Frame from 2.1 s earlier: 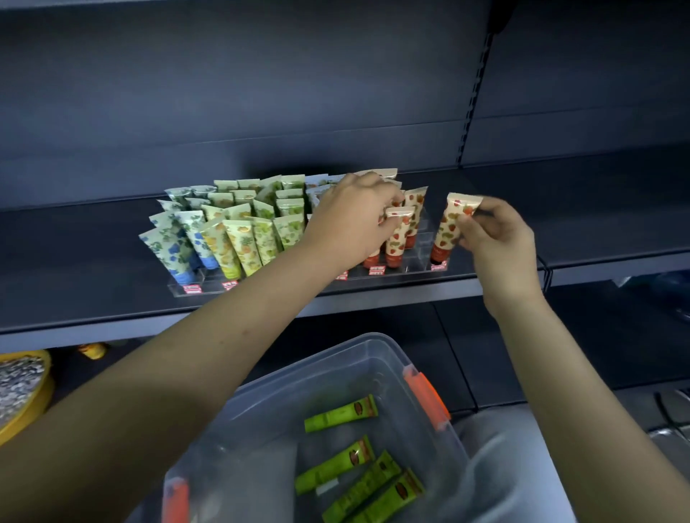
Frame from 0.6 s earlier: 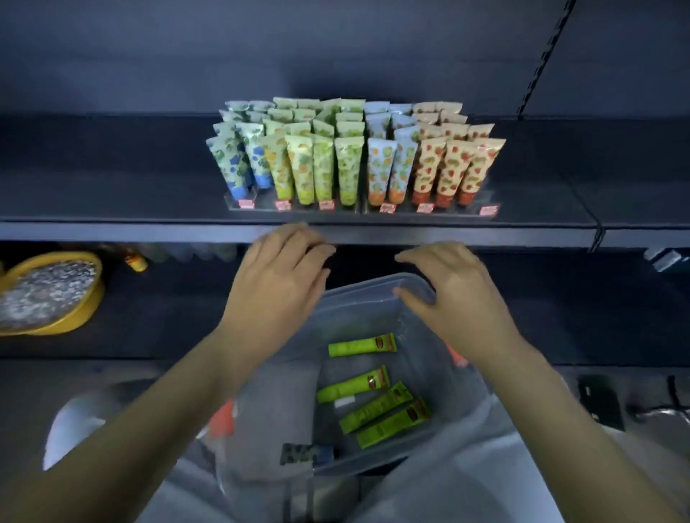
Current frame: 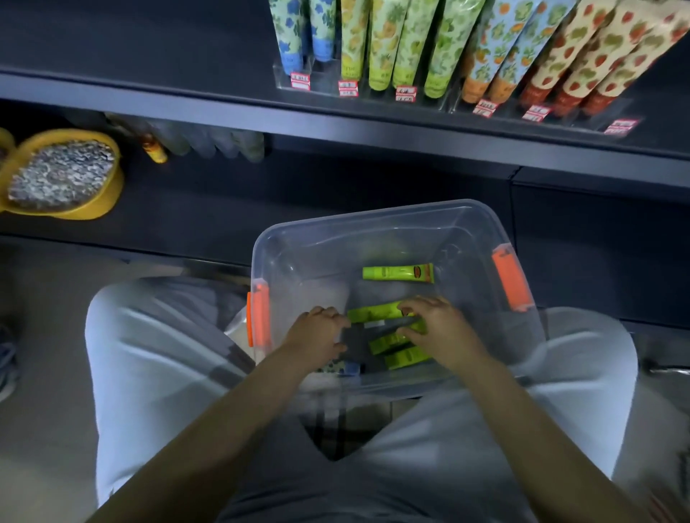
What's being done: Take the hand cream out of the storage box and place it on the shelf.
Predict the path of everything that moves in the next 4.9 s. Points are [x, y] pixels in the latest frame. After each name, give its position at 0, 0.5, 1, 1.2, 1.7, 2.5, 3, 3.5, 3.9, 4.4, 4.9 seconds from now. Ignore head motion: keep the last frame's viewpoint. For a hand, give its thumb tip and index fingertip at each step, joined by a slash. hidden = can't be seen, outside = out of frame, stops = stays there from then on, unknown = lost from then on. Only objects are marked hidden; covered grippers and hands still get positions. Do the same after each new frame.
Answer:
blueberry-print hand cream tube: [340, 368] [345, 364] [337, 335] [334, 332] [327, 290] [258, 13] outside [289, 4] [288, 10] [286, 16] [286, 16]
lime green hand cream tube: [395, 339] [398, 340] [398, 343] [396, 342] [407, 322] [415, 239] [440, 223] [432, 218] [443, 221] [613, 149] outside
left hand: [344, 341]/[349, 316] [341, 358]/[338, 352] [346, 322]/[338, 330] [341, 321]/[343, 323] [325, 289]/[316, 287] [254, 12]/outside outside [314, 2]/outside outside outside outside
right hand: [400, 334]/[400, 313] [399, 331]/[401, 314] [402, 337]/[400, 323] [399, 336]/[398, 319] [399, 318]/[401, 312] [406, 248]/[396, 220] [446, 221]/[431, 201] [442, 211]/[425, 196] [447, 230]/[443, 199] [648, 141]/[682, 122] outside

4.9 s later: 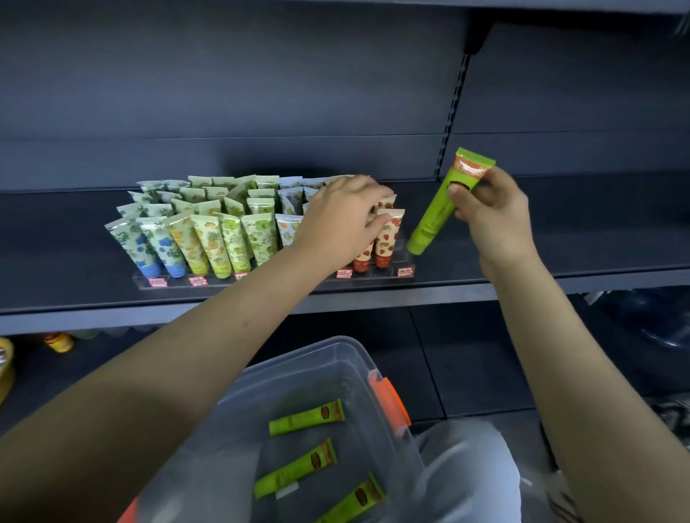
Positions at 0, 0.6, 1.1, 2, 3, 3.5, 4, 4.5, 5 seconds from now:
lime green hand cream tube: [448, 202] [406, 171] [407, 172] [396, 173] stops
lime green hand cream tube: [295, 469] [295, 469] [295, 469] [295, 469] [295, 469] [295, 469] [304, 472] [295, 474] [253, 466]
left hand: [386, 212]/[389, 189] [381, 222]/[380, 205] [384, 220]/[382, 201] [348, 199]/[345, 174] [245, 449]/[247, 438] [258, 486]/[259, 474] [275, 480]/[275, 457] [270, 498]/[265, 495] [250, 476]/[253, 484]
right hand: [453, 186]/[458, 173] [403, 164]/[405, 151] [400, 167]/[403, 153] [401, 167]/[405, 132] [300, 449]/[301, 422] [320, 506]/[330, 480] [322, 473]/[333, 460] [340, 428]/[353, 416] [332, 432]/[336, 423]

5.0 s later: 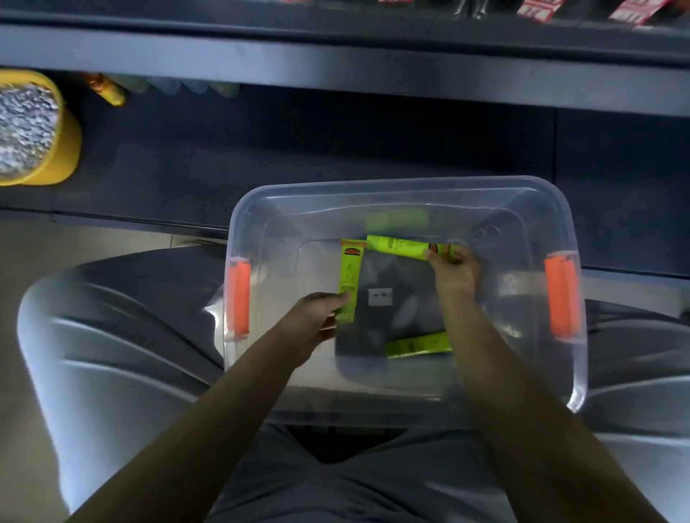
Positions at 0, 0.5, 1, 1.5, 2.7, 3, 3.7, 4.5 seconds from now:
lime green hand cream tube: [411, 248] [430, 250] [606, 246] outside hidden hidden hidden hidden
lime green hand cream tube: [349, 280] [338, 272] [398, 199] [607, 42] outside outside outside outside
left hand: [351, 295]/[352, 301] [335, 305]/[339, 280] [411, 255]/[415, 227] [626, 151]/[605, 79] outside outside outside [651, 119]/outside
right hand: [431, 260]/[441, 255] [452, 240]/[457, 230] [652, 208]/outside outside unknown

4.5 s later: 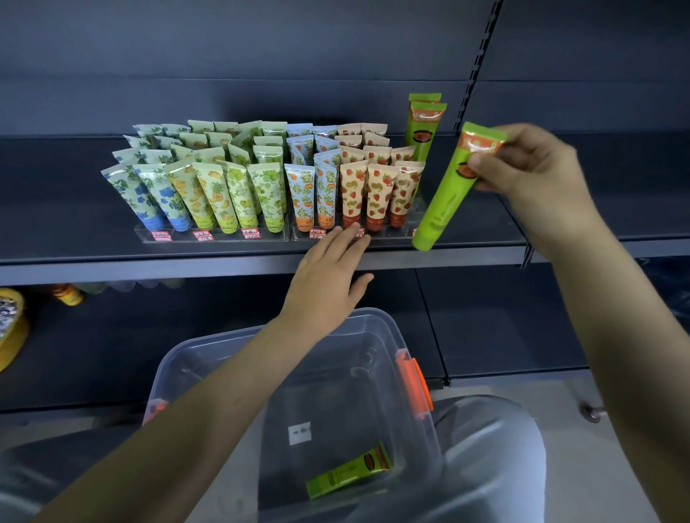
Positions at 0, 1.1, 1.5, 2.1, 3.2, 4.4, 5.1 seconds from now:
lime green hand cream tube: [457, 187] [429, 142] stops
lime green hand cream tube: [348, 471] [348, 471] [348, 471] [346, 469] [358, 354] [449, 166] [430, 172]
left hand: [368, 271]/[364, 233] [366, 273]/[365, 234] [314, 388]/[318, 366] [305, 483]/[305, 474] [320, 397]/[321, 378] [361, 267]/[368, 234] [346, 156]/[352, 136]
right hand: [471, 159]/[478, 142] [453, 144]/[463, 120] [391, 332]/[389, 321] [358, 397]/[355, 391] [362, 332]/[364, 325] [447, 149]/[461, 130] [425, 158]/[429, 138]

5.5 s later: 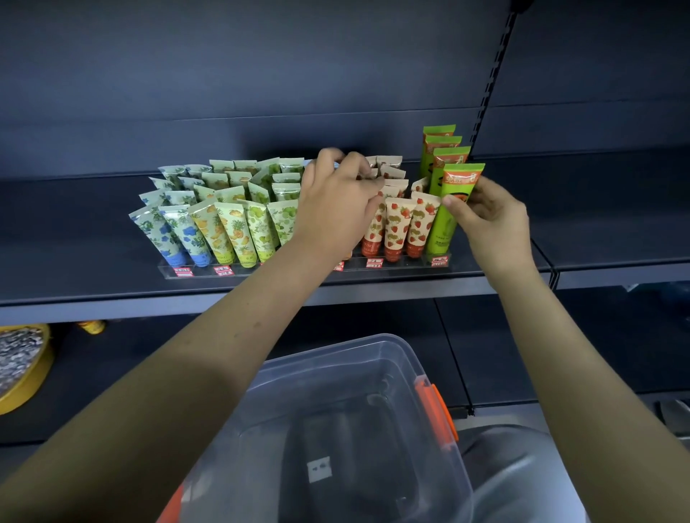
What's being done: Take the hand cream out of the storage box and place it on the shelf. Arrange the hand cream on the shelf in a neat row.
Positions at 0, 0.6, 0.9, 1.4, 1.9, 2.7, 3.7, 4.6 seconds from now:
lime green hand cream tube: [451, 209] [452, 210] [455, 208] [411, 213] stops
left hand: [374, 196]/[374, 182] [363, 196]/[362, 194] [365, 197]/[364, 193] [303, 174]/[301, 166] [136, 156]/[145, 145] [153, 178]/[158, 175] [133, 176]/[132, 176] [144, 194]/[149, 192]
right hand: [446, 196]/[448, 177] [447, 196]/[451, 180] [458, 181]/[475, 156] [368, 165]/[373, 129] [216, 151]/[222, 136] [169, 182]/[173, 175] [158, 177]/[158, 174] [165, 198]/[167, 192]

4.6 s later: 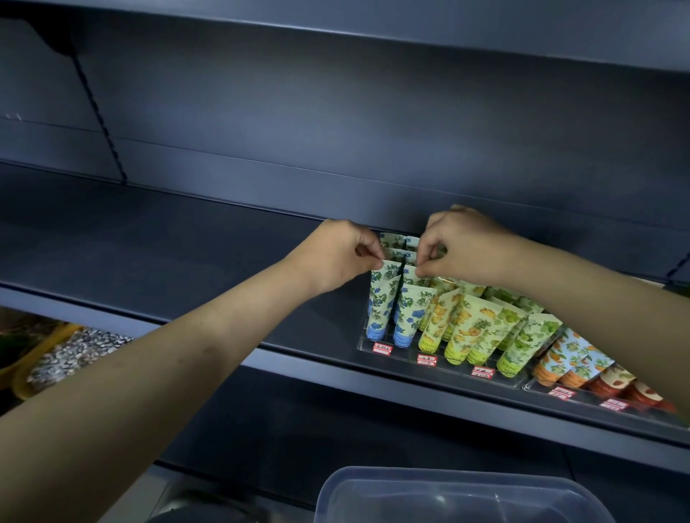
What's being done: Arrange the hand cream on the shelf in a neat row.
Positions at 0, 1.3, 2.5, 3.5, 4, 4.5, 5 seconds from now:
blueberry-print hand cream tube: [378, 313] [378, 311] [443, 326] stops
blueberry-print hand cream tube: [411, 315] [410, 320] [447, 324] stops
left hand: [382, 263]/[382, 260] [382, 287]/[386, 283] [465, 296]/[456, 283] [466, 273]/[465, 266] [458, 267]/[455, 267] [459, 270]/[452, 269] [461, 255]/[450, 257]
right hand: [406, 273]/[417, 270] [404, 300]/[417, 293] [476, 307]/[484, 303] [488, 273]/[490, 271] [463, 274]/[468, 274] [468, 281]/[478, 281] [473, 267]/[480, 268]

